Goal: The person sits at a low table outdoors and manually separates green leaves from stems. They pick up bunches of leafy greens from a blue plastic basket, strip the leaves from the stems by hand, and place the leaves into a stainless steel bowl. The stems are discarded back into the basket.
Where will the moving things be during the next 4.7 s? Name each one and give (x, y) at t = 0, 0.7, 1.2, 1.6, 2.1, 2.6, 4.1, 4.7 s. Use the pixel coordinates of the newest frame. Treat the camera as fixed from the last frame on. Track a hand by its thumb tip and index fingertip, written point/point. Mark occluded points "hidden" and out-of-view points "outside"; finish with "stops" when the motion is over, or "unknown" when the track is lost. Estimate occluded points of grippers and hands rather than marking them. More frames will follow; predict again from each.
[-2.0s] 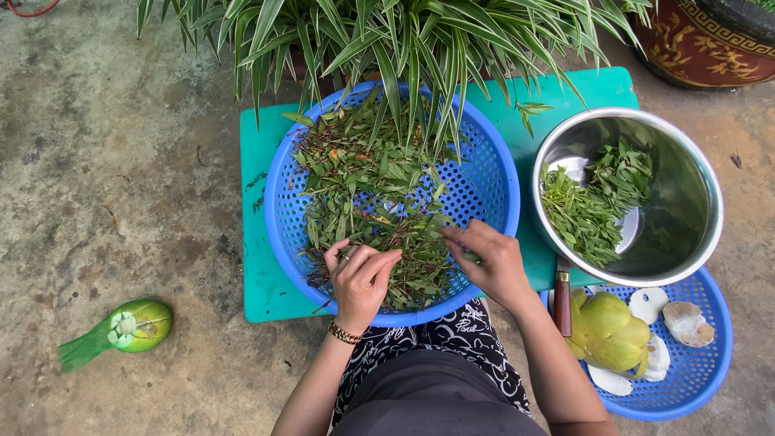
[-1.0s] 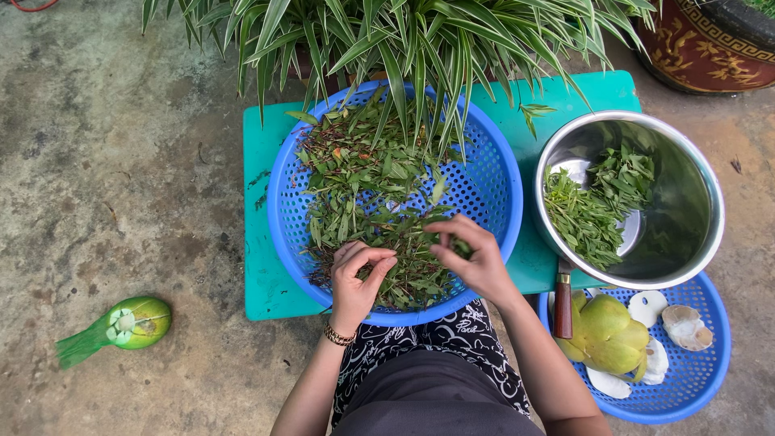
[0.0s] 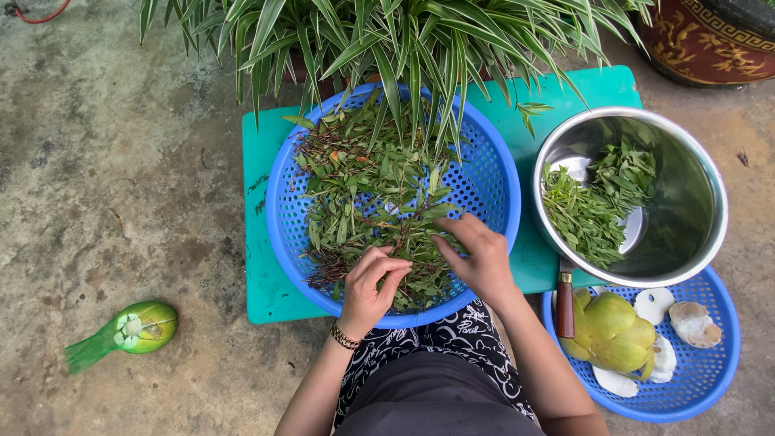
leafy herb sprig: (412, 230) (410, 234) (402, 231) (402, 231) (401, 223) (399, 224) (429, 227) (466, 225)
handful of plucked green leaves: hidden hidden (457, 254) (446, 255) (469, 242) (459, 250) (469, 251) (621, 194)
left hand: (406, 270)/(404, 264) (406, 255)/(399, 250) (394, 256)/(394, 252) (397, 260)/(393, 258) (380, 255)/(385, 257) (381, 254)/(386, 256) (412, 252)/(417, 254) (453, 248)/(451, 252)
right hand: (437, 241)/(441, 224) (421, 255)/(421, 253) (433, 244)/(425, 225) (431, 242)/(429, 237) (455, 228)/(451, 229) (446, 228)/(437, 231) (450, 250)/(444, 243) (606, 187)/(599, 188)

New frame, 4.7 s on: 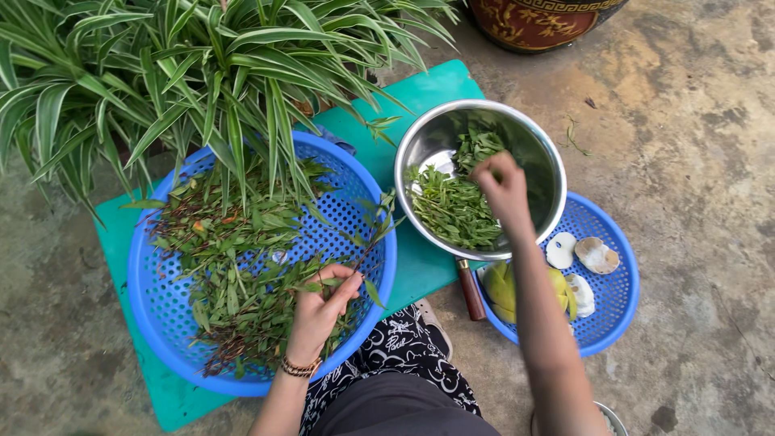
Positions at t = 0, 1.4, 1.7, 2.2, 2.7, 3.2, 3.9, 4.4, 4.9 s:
leafy herb sprig: (363, 252) (307, 278) (312, 286) (313, 298) (306, 310) (308, 315) (309, 317) (314, 318) (322, 328)
handful of plucked green leaves: hidden hidden hidden hidden hidden hidden (406, 226) (390, 247) (375, 268)
left hand: (357, 279)/(358, 282) (295, 303)/(293, 291) (287, 319)/(296, 302) (314, 316)/(308, 305) (298, 326)/(295, 314) (296, 332)/(295, 320) (296, 339)/(295, 322) (300, 339)/(299, 325) (302, 345)/(304, 335)
right hand: (480, 173)/(475, 175) (369, 268)/(366, 255) (358, 281)/(351, 265) (350, 269)/(350, 267) (377, 240)/(362, 239) (356, 276)/(349, 268) (403, 208)/(401, 213) (356, 272)/(350, 276) (363, 262)/(349, 260)

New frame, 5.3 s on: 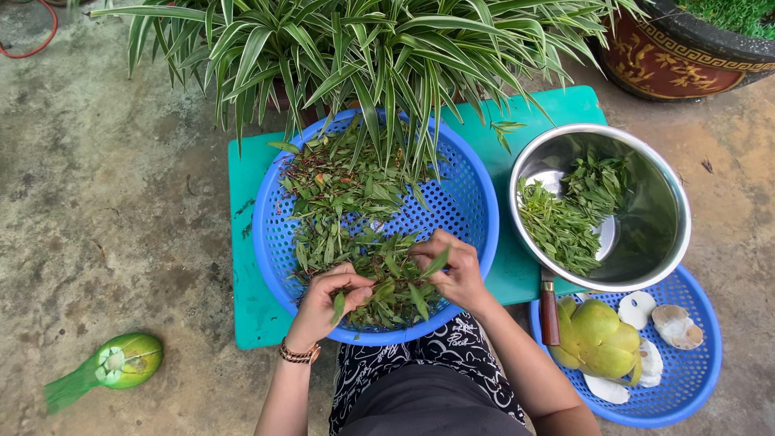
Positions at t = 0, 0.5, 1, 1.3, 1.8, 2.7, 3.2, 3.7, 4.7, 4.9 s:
leafy herb sprig: (383, 281) (378, 275) (376, 275) (376, 276) (366, 271) (366, 266) (368, 264) (371, 262) hidden hidden
handful of plucked green leaves: (438, 260) hidden hidden hidden (462, 256) (470, 243) (430, 267) (492, 240) (459, 268) (460, 268)
left hand: (370, 294)/(373, 285) (361, 286)/(366, 272) (362, 285)/(365, 274) (357, 283)/(363, 271) (350, 278)/(353, 262) (354, 275)/(355, 263) (357, 274)/(359, 261) (365, 282)/(377, 269) (341, 175)/(337, 169) (343, 179)/(338, 175)
right hand: (418, 259)/(414, 250) (466, 234)/(462, 235) (429, 286)/(416, 274) (426, 287)/(415, 278) (454, 239)/(450, 245) (467, 224)/(465, 235) (407, 268)/(399, 263) (498, 210)/(494, 228) (456, 245)/(448, 249) (455, 246)/(448, 250)

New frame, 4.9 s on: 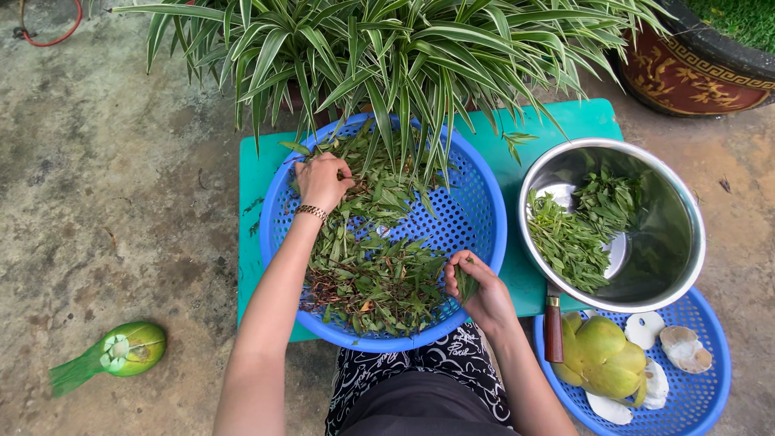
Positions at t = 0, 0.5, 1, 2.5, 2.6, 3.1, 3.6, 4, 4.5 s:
leafy herb sprig: hidden (363, 202) (395, 220) (393, 261) stops
handful of plucked green leaves: (466, 281) (460, 279) (476, 269) hidden hidden hidden (466, 261) (440, 275) (479, 256)
left hand: (352, 183)/(347, 179) (347, 205)/(344, 201) (378, 232)/(375, 233) (379, 272)/(378, 267) (378, 271)/(376, 266) (378, 271)/(375, 265) (376, 273)/(374, 270) (382, 271)/(378, 269) (387, 277)/(382, 276)
right hand: (463, 258)/(455, 262) (448, 268)/(438, 268) (445, 265)/(444, 260) (420, 266)/(415, 256) (421, 267)/(418, 258) (421, 269)/(418, 260) (466, 243)/(463, 245) (416, 269)/(417, 262) (466, 246)/(462, 248)

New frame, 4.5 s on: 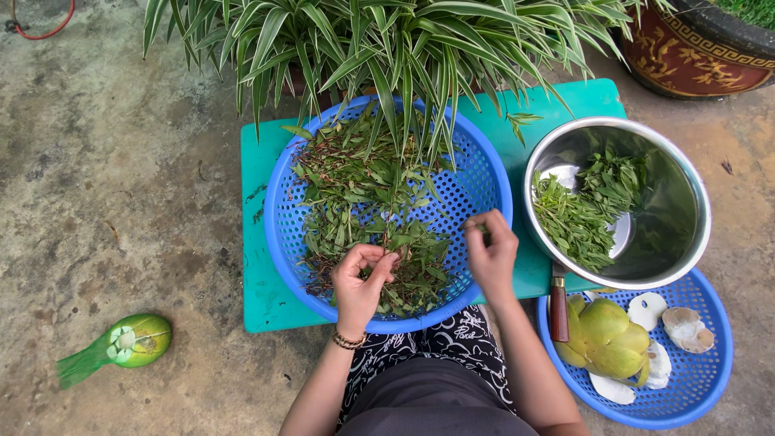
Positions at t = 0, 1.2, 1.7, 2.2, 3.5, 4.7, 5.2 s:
leafy herb sprig: (397, 242) (396, 252) (399, 258) (401, 257) (405, 257) (402, 253) hidden
handful of plucked green leaves: (486, 234) (477, 238) (461, 240) (455, 240) (455, 241) (454, 243) (475, 238)
left hand: (395, 256)/(389, 255) (381, 264)/(379, 261) (378, 270)/(379, 264) (383, 269)/(384, 264) (381, 271)/(384, 263) (400, 266)/(397, 261) (385, 221)/(378, 217)
right hand: (472, 224)/(469, 227) (474, 217)/(471, 226) (450, 238)/(441, 249) (442, 242)/(437, 246) (442, 237)/(437, 238) (441, 236)/(434, 239) (465, 218)/(464, 229)

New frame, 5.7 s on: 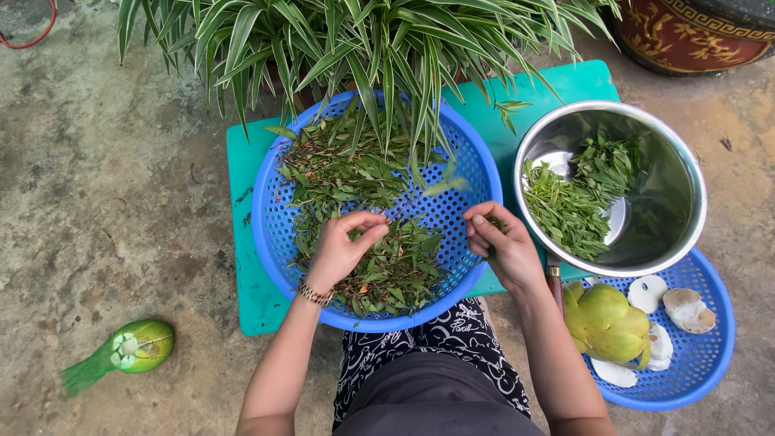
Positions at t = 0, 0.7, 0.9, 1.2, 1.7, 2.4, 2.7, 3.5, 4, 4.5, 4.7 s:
leafy herb sprig: (418, 200) (394, 245) (398, 252) (396, 255) (397, 252) (400, 255) (403, 262) (381, 260) (382, 276) hidden hidden
handful of plucked green leaves: (494, 234) (442, 261) (450, 256) (462, 249) (484, 235) (429, 262) (449, 240) (435, 261) (440, 233) (460, 232) (458, 236)
left hand: (384, 232)/(382, 222) (372, 268)/(370, 262) (384, 268)/(382, 259) (378, 266)/(380, 262) (371, 265)/(373, 262) (386, 270)/(391, 265) (390, 272)/(393, 268) (364, 264)/(363, 260) (373, 274)/(365, 276) (355, 246)/(352, 233) (337, 192)/(339, 188)
right hand: (475, 217)/(468, 218) (424, 249)/(417, 239) (420, 259)/(409, 248) (425, 265)/(408, 247) (482, 217)/(477, 219) (412, 265)/(409, 252) (447, 228)/(443, 228) (417, 258)/(411, 256) (437, 219)/(432, 219) (450, 210)/(444, 215) (442, 224)/(440, 225)

